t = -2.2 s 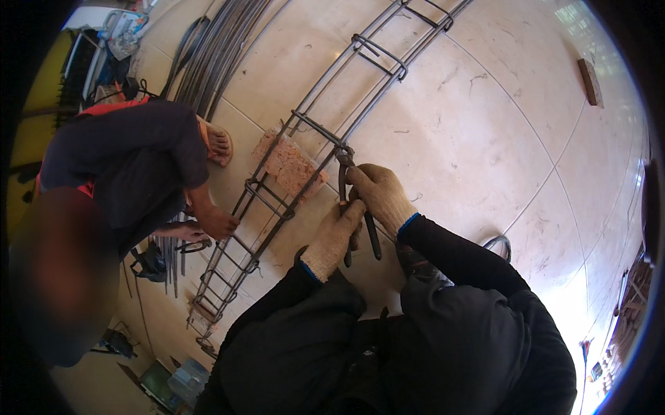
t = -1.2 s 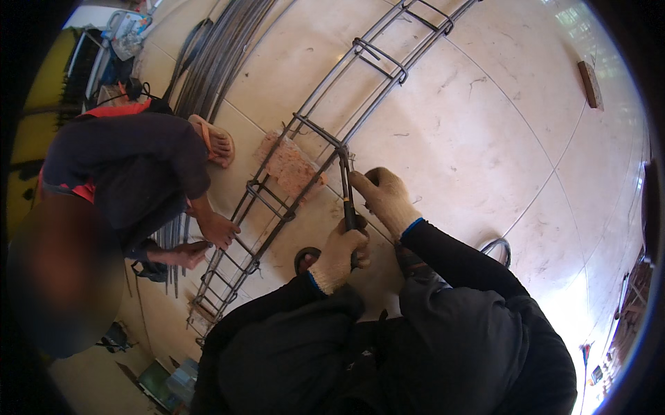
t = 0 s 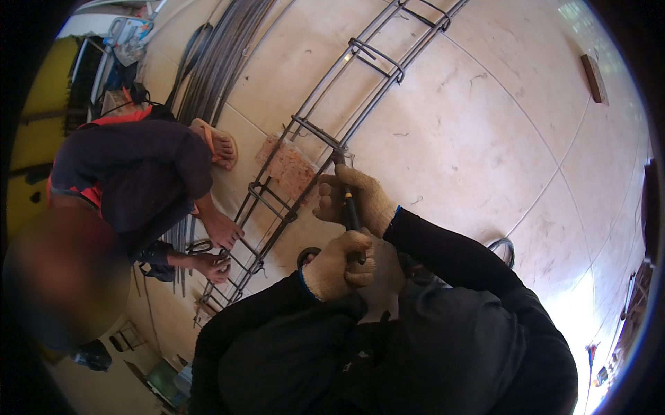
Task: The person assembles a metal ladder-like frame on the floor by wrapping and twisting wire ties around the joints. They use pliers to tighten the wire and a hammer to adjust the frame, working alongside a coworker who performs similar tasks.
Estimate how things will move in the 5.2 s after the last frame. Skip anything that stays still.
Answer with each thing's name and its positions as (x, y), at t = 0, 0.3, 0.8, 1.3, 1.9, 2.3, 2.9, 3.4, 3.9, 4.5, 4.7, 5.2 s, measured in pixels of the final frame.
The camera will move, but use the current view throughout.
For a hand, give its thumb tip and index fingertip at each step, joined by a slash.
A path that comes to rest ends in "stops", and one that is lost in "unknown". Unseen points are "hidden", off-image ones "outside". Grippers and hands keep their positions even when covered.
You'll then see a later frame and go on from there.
long black-handled pincer pliers: (348, 201) (343, 202) (352, 207) (349, 205) (354, 211) (352, 208) (354, 206) (373, 207) (385, 187) (393, 192) stops
looped bundle of tie wire: (502, 249) (502, 249) (502, 249) (502, 249) (502, 249) (502, 249) (502, 249) (502, 249) (502, 249) (502, 249) (502, 249) (490, 272)
left hand: (363, 237)/(357, 245) (367, 236)/(364, 244) (367, 226)/(379, 234) (369, 242)/(369, 241) (380, 243)/(380, 241) (381, 232)/(380, 241) (378, 239)/(387, 241) (376, 239)/(381, 240) (349, 236)/(347, 229) (352, 227)/(336, 204) (312, 197)/(290, 175) (311, 190)/(283, 157)
right hand: (335, 170)/(326, 180) (330, 179)/(329, 188) (332, 169)/(336, 181) (335, 175)/(334, 187) (326, 176)/(334, 187) (327, 174)/(329, 186) (334, 184)/(341, 194) (358, 185)/(359, 190) (399, 197)/(399, 191) (440, 195)/(439, 183) (503, 242)/(514, 235) (490, 284)/(492, 284)

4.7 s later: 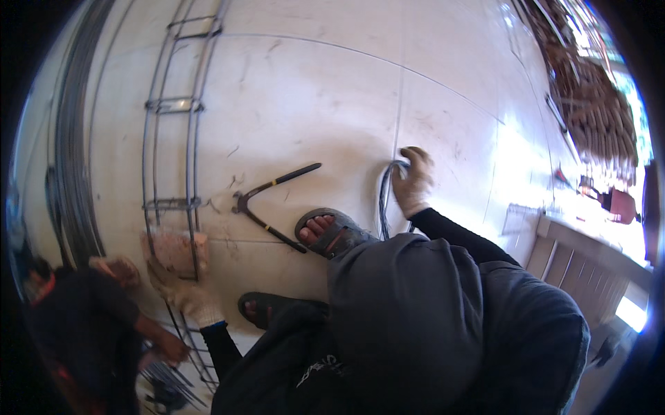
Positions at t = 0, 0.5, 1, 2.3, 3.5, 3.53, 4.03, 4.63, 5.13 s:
looped bundle of tie wire: (393, 197) (402, 201) (422, 147) (414, 51) (384, 77) (383, 76) (389, 96) (387, 98) (456, 75)
left hand: (209, 257)/(180, 253) (204, 253)/(164, 244) (202, 254)/(162, 246) (205, 255)/(163, 246) (205, 255)/(163, 248) (205, 255)/(163, 248) (206, 254)/(164, 246) (207, 252)/(165, 245) (211, 252)/(168, 241)
right hand: (398, 166)/(403, 154) (417, 206)/(420, 204) (429, 131)/(424, 125) (415, 98)/(421, 83) (398, 128)/(402, 124) (398, 128)/(402, 126) (441, 243)/(446, 243) (395, 148)/(405, 145) (443, 101)/(453, 106)

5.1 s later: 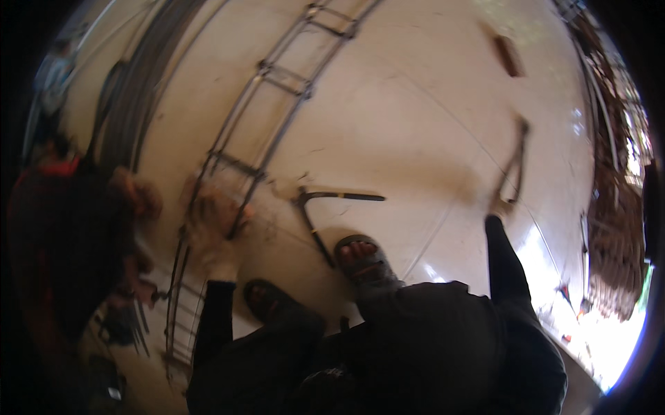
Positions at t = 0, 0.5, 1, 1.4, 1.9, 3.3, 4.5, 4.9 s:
looped bundle of tie wire: (514, 166) (531, 193) (531, 193) (531, 193) (531, 193) (505, 197) (443, 200) (443, 200)
thin tie wire strands: hidden (318, 237) (314, 222) (335, 200) (342, 174) (327, 197) (324, 227) (318, 228)
left hand: (243, 225)/(210, 195) (319, 237)/(312, 217) (300, 243)/(309, 256) (311, 253)/(313, 262) (262, 232)/(273, 233) (272, 234)/(285, 236) (279, 234)/(290, 235) (304, 237)/(319, 232)
right hand: (495, 185)/(500, 193) (331, 256)/(327, 249) (325, 189)/(318, 184) (366, 148)/(353, 146) (424, 162)/(430, 155) (473, 196)/(478, 200) (372, 232)/(367, 219) (325, 256)/(316, 237)

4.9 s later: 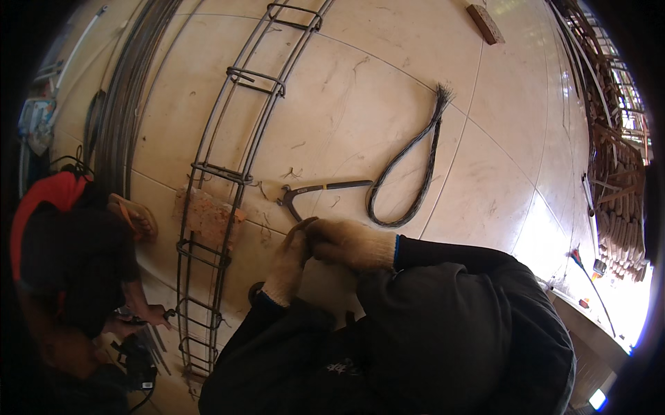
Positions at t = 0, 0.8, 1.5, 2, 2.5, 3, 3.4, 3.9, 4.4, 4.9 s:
looped bundle of tie wire: (410, 168) (405, 170) (485, 161) (493, 161) stops
thin tie wire strands: (310, 223) (309, 211) (305, 197) (304, 206) (347, 128) (282, 201) (285, 213) (297, 220) stops
left hand: (298, 234)/(313, 227) (279, 226)/(294, 244) (236, 234)/(260, 237) (273, 218)/(294, 216) (317, 265)/(326, 264) (279, 218)/(278, 203) (280, 221)/(287, 214) (292, 226)/(301, 221) stops
right hand: (320, 250)/(309, 232) (424, 131)/(436, 129) (510, 142)/(514, 141) (315, 218)/(309, 177) (334, 133)/(316, 147) (278, 244)/(280, 254) (297, 209)/(299, 208) (303, 191)/(300, 186) (304, 181)/(299, 178) (312, 169)/(308, 168)

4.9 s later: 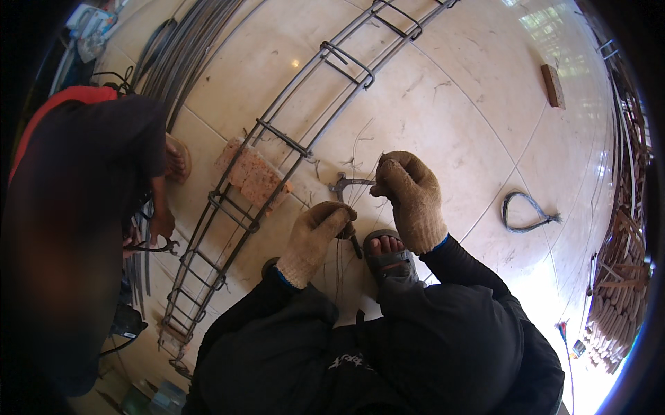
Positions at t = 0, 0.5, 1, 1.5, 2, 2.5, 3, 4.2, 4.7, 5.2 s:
thin tie wire strands: (350, 205) (351, 207) (357, 211) (360, 209) (355, 216) (335, 192) (349, 208) (411, 188) (379, 215) (410, 221)
left hand: (341, 211)/(351, 214) (341, 212)/(351, 215) (352, 229)/(355, 224) (351, 232)/(353, 227) (347, 231)/(357, 240) (329, 191)/(341, 208) (345, 215)/(340, 215) (295, 267)/(298, 275) (255, 300)/(247, 307) (274, 294)/(258, 261)
right hand: (386, 165)/(378, 163) (373, 181)/(366, 166) (384, 170)/(379, 166) (389, 167)/(381, 163) (380, 180)/(376, 173) (365, 202)/(354, 184) (372, 205)/(358, 199) (531, 103)/(529, 101) (490, 132)/(489, 130) (452, 151)/(451, 148)

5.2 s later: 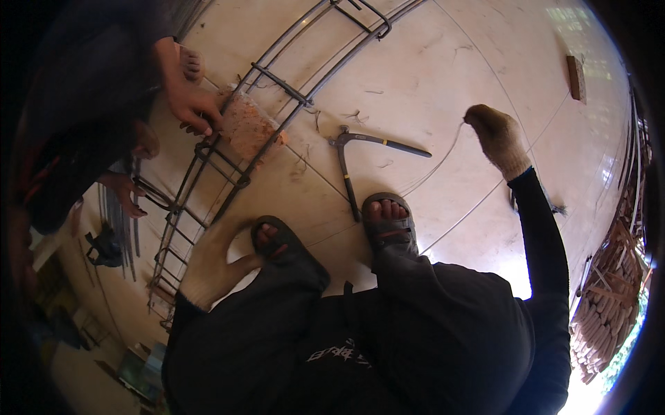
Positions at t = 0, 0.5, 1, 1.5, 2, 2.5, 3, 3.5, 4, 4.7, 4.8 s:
thin tie wire strands: (416, 187) (353, 177) (366, 172) (359, 209) (339, 220) (353, 162) (341, 214) (351, 192) (331, 170) (345, 224) (348, 219)
left hand: (262, 258)/(246, 220) (318, 184)/(313, 188) (317, 210)/(314, 206) (333, 227)/(338, 237) (322, 208)/(325, 204) (307, 204)/(306, 218) (324, 215)/(323, 214) (319, 211)/(319, 206) (293, 198)/(292, 205) (325, 219)/(324, 214) (326, 221)/(325, 215)
right hand: (469, 118)/(467, 115) (443, 176)/(438, 175) (406, 157)/(406, 156) (392, 186)/(391, 181) (372, 217)/(359, 209) (420, 138)/(420, 121) (365, 212)/(360, 209) (385, 170)/(385, 166) (420, 137)/(425, 107) (381, 209)/(374, 200) (380, 208)/(372, 201)

